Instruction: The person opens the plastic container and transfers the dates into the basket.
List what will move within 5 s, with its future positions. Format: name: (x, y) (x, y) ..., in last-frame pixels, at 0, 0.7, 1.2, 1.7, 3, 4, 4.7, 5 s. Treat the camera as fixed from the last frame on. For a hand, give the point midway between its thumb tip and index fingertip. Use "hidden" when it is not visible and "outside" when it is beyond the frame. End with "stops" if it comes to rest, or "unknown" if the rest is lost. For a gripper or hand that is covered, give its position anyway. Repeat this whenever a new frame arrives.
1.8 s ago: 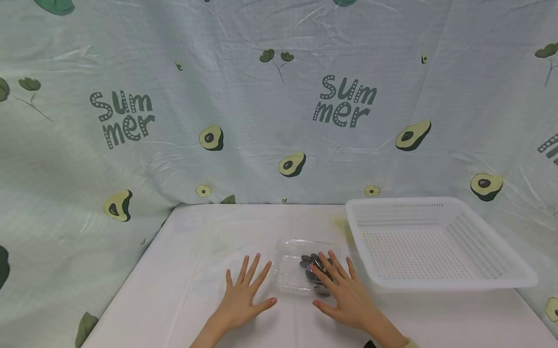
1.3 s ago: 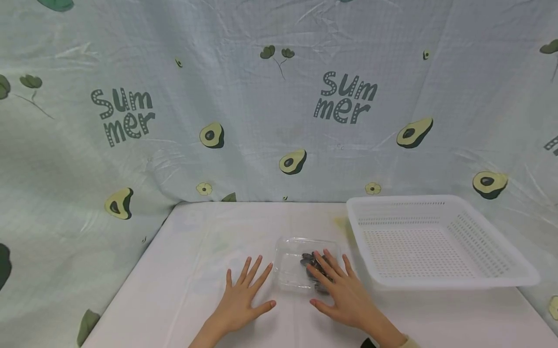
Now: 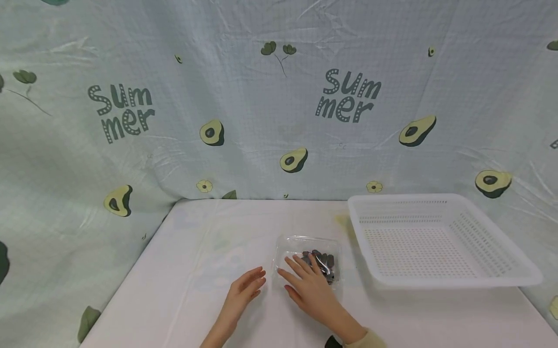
left hand: (259, 271) (262, 270) (269, 272) (273, 273) (272, 275) (273, 275) (274, 276) (282, 279)
right hand: (278, 278) (271, 278) (273, 277) (276, 276) (276, 273) (279, 270) (321, 274) (332, 273)

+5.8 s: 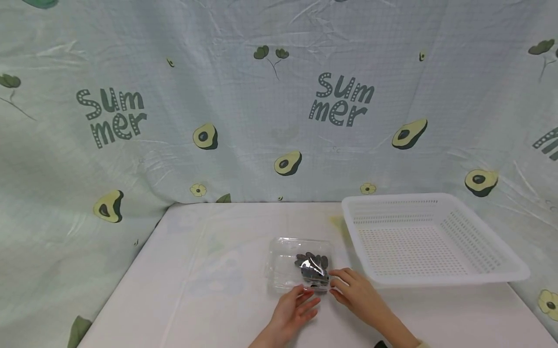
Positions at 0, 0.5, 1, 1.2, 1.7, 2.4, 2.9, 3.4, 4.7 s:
left hand: (304, 287) (305, 287) (307, 286) (307, 286) (307, 285) (311, 285) (312, 286) (301, 275) (295, 260)
right hand: (326, 287) (327, 284) (330, 282) (331, 282) (331, 281) (332, 253) (332, 231) (330, 229) (299, 258)

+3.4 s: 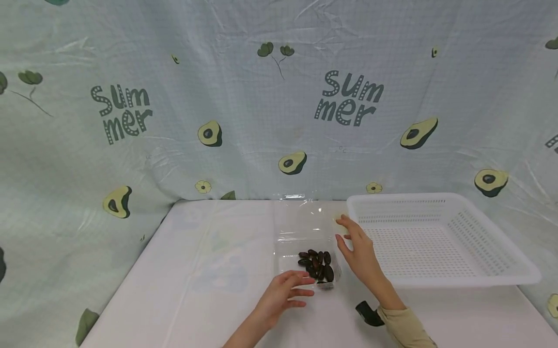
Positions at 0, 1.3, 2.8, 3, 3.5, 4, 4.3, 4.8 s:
dark brown date: hidden hidden hidden hidden hidden (313, 250) (336, 245) (380, 220)
left hand: (303, 274) (297, 259) unknown
right hand: (333, 229) (302, 257) (299, 262) (298, 262) (299, 260) (305, 258) (323, 252) (368, 229)

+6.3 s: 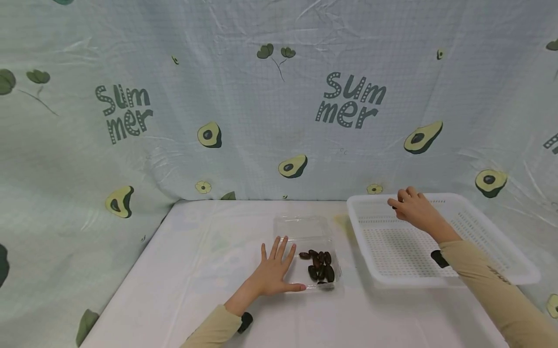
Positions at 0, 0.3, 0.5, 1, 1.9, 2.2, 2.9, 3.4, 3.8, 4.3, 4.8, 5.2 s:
dark brown date: (400, 204) (396, 213) (389, 233) stops
dark brown date: (313, 273) (313, 273) (313, 273) (313, 273) (313, 273) (313, 273) (313, 273) (313, 271) (313, 271) (316, 267) (331, 260) (363, 238)
right hand: (389, 206) (392, 209) (392, 207) (382, 208) (342, 235) (322, 251) (306, 271) (308, 275) (308, 274) (309, 269) (326, 259) (355, 238)

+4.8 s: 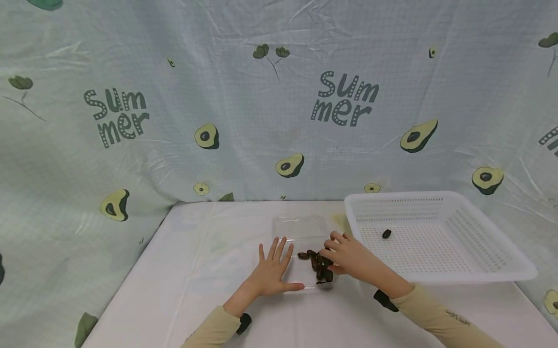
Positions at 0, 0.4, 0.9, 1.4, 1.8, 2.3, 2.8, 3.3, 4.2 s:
dark brown date: (327, 261) (359, 238) (395, 215) (402, 208) (399, 211) (399, 214) (387, 227) stops
right hand: (323, 260) (351, 238) (386, 215) (393, 207) (391, 212) (392, 215) (394, 215) (390, 213) (346, 222)

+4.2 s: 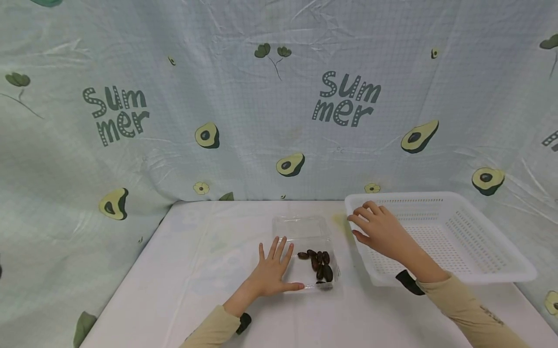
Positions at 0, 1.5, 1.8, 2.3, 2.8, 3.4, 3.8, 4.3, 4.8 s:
dark brown date: (315, 263) hidden hidden (312, 268) (314, 263) (330, 254) (358, 241) (397, 221) (412, 211)
right hand: (345, 225) (306, 267) (307, 271) (307, 270) (308, 263) (325, 255) (353, 243) (389, 223) (405, 212)

